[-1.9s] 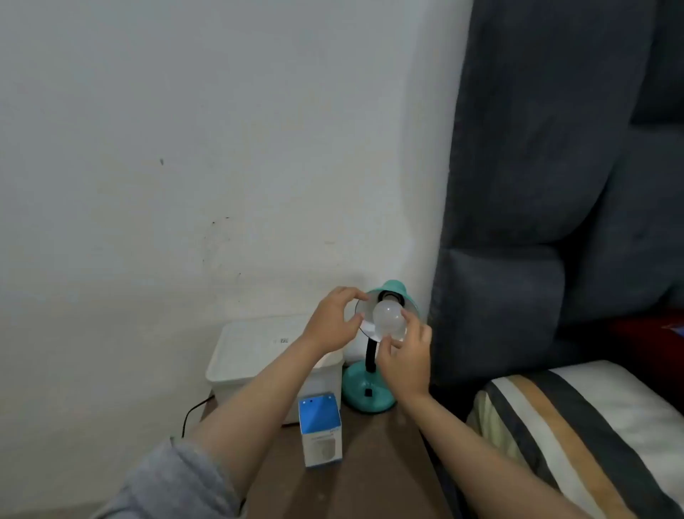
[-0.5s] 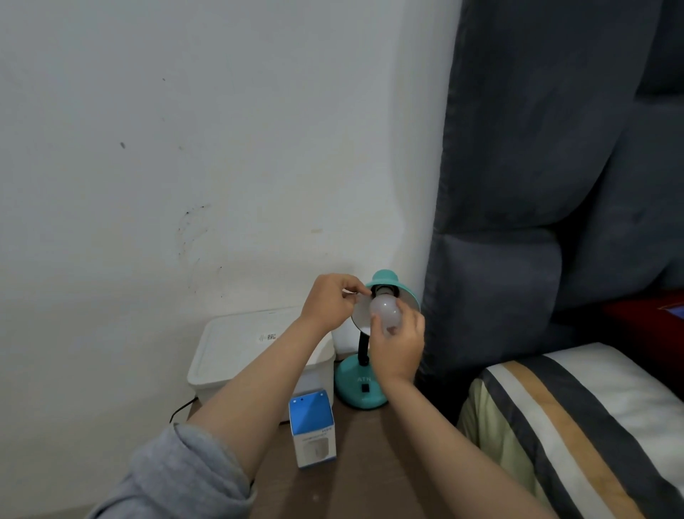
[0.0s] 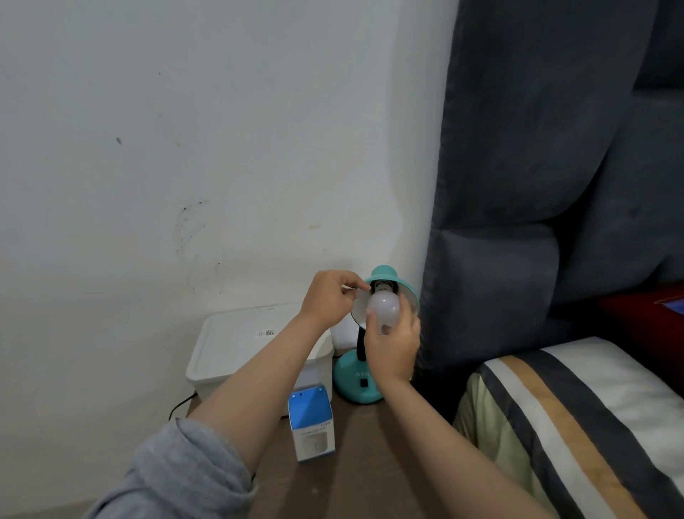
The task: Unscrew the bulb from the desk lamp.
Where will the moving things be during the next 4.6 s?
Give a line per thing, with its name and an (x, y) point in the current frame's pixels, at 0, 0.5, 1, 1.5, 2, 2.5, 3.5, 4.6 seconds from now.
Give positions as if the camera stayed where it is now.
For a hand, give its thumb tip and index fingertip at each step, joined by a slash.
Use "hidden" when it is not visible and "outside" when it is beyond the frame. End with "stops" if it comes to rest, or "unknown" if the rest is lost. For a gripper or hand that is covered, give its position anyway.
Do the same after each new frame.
right hand: (371, 311)/(398, 293) (371, 313)/(402, 292) (369, 316)/(393, 296) (372, 320)/(392, 296) (375, 323)/(382, 293) (374, 309)/(395, 298) (369, 322)/(392, 295) (371, 323)/(400, 299)

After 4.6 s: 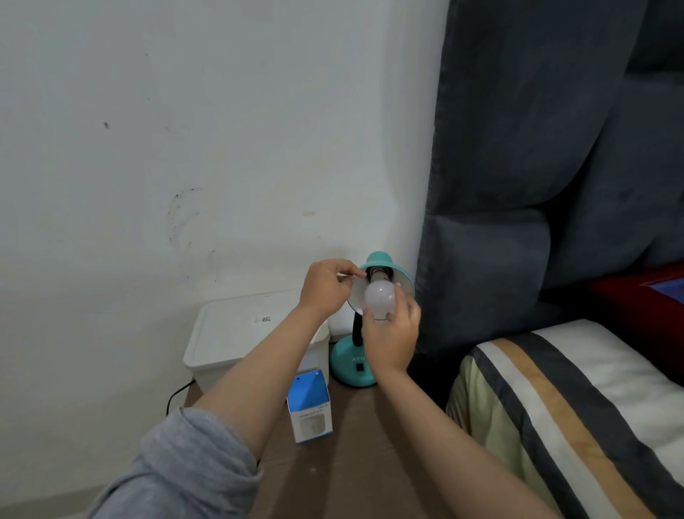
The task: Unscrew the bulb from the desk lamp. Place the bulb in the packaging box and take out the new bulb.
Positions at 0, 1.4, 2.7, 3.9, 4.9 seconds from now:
white light bulb: (381, 295) (381, 295) (358, 414) hidden hidden
left hand: (347, 279)/(363, 276) (346, 280)/(362, 277) (312, 399)/(289, 387) (301, 402)/(292, 392) (300, 406)/(290, 393)
right hand: (366, 307)/(395, 283) (372, 294)/(395, 285) (353, 416)/(367, 404) (318, 406)/(318, 388) (318, 406)/(325, 385)

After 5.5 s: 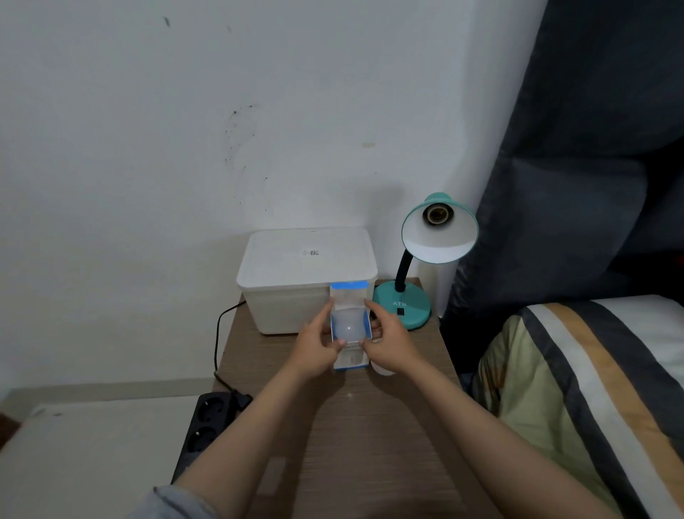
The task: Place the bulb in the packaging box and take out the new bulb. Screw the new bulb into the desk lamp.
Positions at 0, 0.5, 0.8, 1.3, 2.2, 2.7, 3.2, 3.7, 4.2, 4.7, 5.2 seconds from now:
white light bulb: (351, 325) (348, 324) (350, 321) (384, 301) (402, 374) (425, 300) (458, 258) (442, 232) (438, 233) stops
left hand: (346, 340)/(333, 296) (349, 338)/(333, 293) (348, 337)/(334, 293) (346, 335)/(332, 293) (344, 338)/(342, 328) (358, 294)/(353, 280) (406, 236)/(409, 220) (403, 230)/(417, 216) (396, 229)/(412, 221) (399, 231)/(412, 225) (401, 231)/(413, 226)
right hand: (361, 340)/(365, 298) (346, 332)/(355, 306) (345, 336)/(353, 309) (388, 297)/(378, 284) (367, 326)/(368, 334) (432, 296)/(425, 277) (442, 272)/(456, 238) (426, 249)/(440, 218) (426, 243)/(446, 222) (423, 246)/(454, 239) (423, 248)/(449, 239)

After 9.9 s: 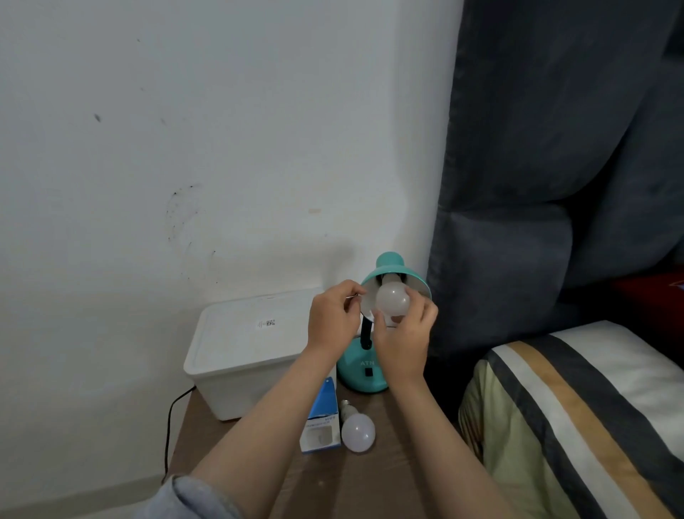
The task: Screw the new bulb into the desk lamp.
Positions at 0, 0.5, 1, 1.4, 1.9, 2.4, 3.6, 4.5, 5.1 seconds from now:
right hand: (375, 310)/(403, 291) (378, 298)/(409, 300) (381, 312)/(404, 282) (383, 315)/(397, 286) (389, 314)/(382, 291) (399, 315)/(392, 289) (379, 294)/(409, 295) (392, 291)/(413, 302) (387, 299)/(402, 300)

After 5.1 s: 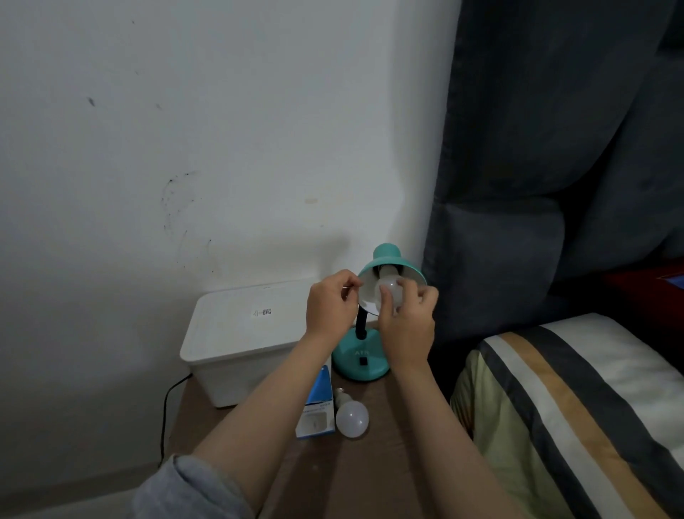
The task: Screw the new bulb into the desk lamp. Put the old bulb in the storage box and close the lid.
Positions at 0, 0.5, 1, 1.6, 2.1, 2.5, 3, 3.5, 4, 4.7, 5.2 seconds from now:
white storage box lid: (256, 319) (256, 319) (256, 319) (256, 319) (256, 319) (256, 319) (256, 319) (256, 319) (256, 317) (248, 297) (282, 444)
left hand: (352, 289)/(362, 287) (350, 288)/(361, 287) (351, 287)/(361, 286) (351, 288)/(362, 286) (350, 288)/(361, 286) (352, 285)/(363, 283) (350, 285)/(361, 284) (305, 319)/(303, 303) (248, 351)/(203, 331) (235, 332)/(186, 310) outside/(194, 472)
right hand: (383, 288)/(397, 290) (377, 287)/(401, 281) (371, 295)/(399, 281) (371, 298)/(398, 279) (377, 300)/(397, 275) (377, 290)/(403, 268) (375, 292)/(403, 269) (334, 319)/(337, 306) (275, 344)/(314, 297) (270, 329)/(304, 287) outside/(364, 399)

